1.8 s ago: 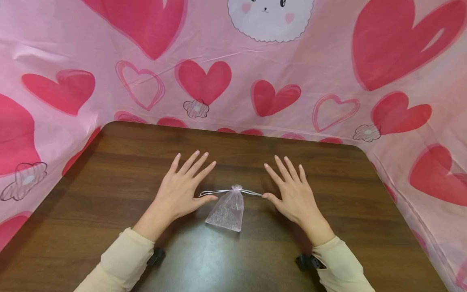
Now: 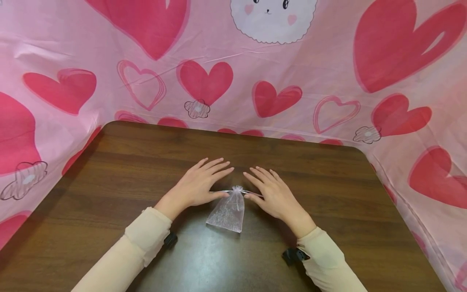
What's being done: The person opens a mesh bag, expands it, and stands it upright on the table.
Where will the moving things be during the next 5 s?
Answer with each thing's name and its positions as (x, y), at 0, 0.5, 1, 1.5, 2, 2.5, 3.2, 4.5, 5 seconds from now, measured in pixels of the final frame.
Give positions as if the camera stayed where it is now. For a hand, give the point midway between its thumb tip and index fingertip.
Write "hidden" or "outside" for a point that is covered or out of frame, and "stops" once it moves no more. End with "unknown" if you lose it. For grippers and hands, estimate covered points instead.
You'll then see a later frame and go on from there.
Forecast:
sheer pale pink mesh drawstring bag: (230, 211) (230, 211) (230, 211) (231, 211) (232, 216) (235, 217) (243, 214) (244, 213) (243, 209)
left hand: (231, 183) (233, 182) (235, 185) (235, 194) (234, 196) (235, 196) (236, 198) (236, 195) (234, 192)
right hand: (244, 186) (241, 187) (240, 190) (240, 193) (241, 195) (243, 197) (245, 198) (253, 194) (255, 191)

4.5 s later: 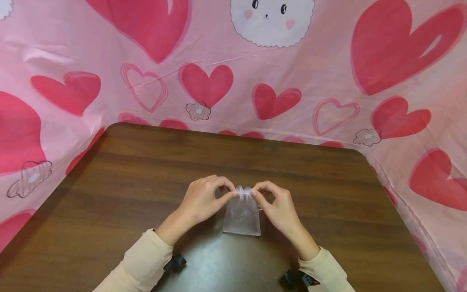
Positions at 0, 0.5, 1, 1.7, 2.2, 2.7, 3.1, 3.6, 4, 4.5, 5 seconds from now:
sheer pale pink mesh drawstring bag: (242, 213) (241, 209) (240, 208) (241, 206) (241, 207) (237, 208) (235, 205) (237, 203) stops
left hand: (235, 194) (233, 192) (233, 191) (229, 191) (227, 190) (224, 189) (224, 186) (224, 187) (224, 185) (226, 180) (227, 182)
right hand: (252, 194) (254, 191) (255, 191) (257, 189) (259, 190) (259, 191) (258, 190) (258, 186) stops

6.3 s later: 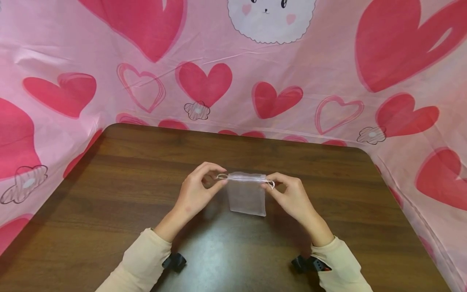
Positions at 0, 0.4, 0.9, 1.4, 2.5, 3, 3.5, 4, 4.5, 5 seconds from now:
sheer pale pink mesh drawstring bag: (247, 195) (248, 193) (246, 191) (244, 189) (243, 181) (244, 178) (242, 178) (239, 184) (238, 187) (243, 187)
left hand: (226, 178) (233, 189) (232, 188) (229, 184) (227, 181) (230, 185) (228, 183) (226, 180) (226, 180) (230, 189)
right hand: (262, 186) (266, 184) (262, 188) (258, 192) (259, 194) (261, 192) (261, 192) (257, 197) (257, 199) (259, 192)

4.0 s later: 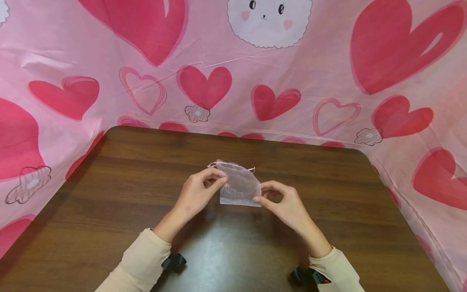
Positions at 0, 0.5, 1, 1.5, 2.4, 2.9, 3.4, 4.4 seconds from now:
sheer pale pink mesh drawstring bag: (239, 184) (238, 187) (242, 187) (239, 186) (245, 188) (241, 192) (241, 196) (239, 201)
left hand: (226, 180) (226, 180) (230, 189) (227, 184) (223, 185) (228, 190) (227, 188) (231, 192)

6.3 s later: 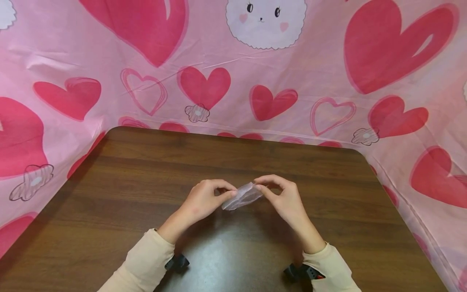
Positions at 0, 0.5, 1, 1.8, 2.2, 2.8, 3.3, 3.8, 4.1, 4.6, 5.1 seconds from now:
sheer pale pink mesh drawstring bag: (243, 196) (239, 192) (241, 194) (243, 187) (240, 186) (244, 191) (242, 198) (242, 193) stops
right hand: (255, 185) (245, 191) (245, 192) (250, 189) (247, 189) (250, 189) (247, 193) (248, 190) (245, 190) stops

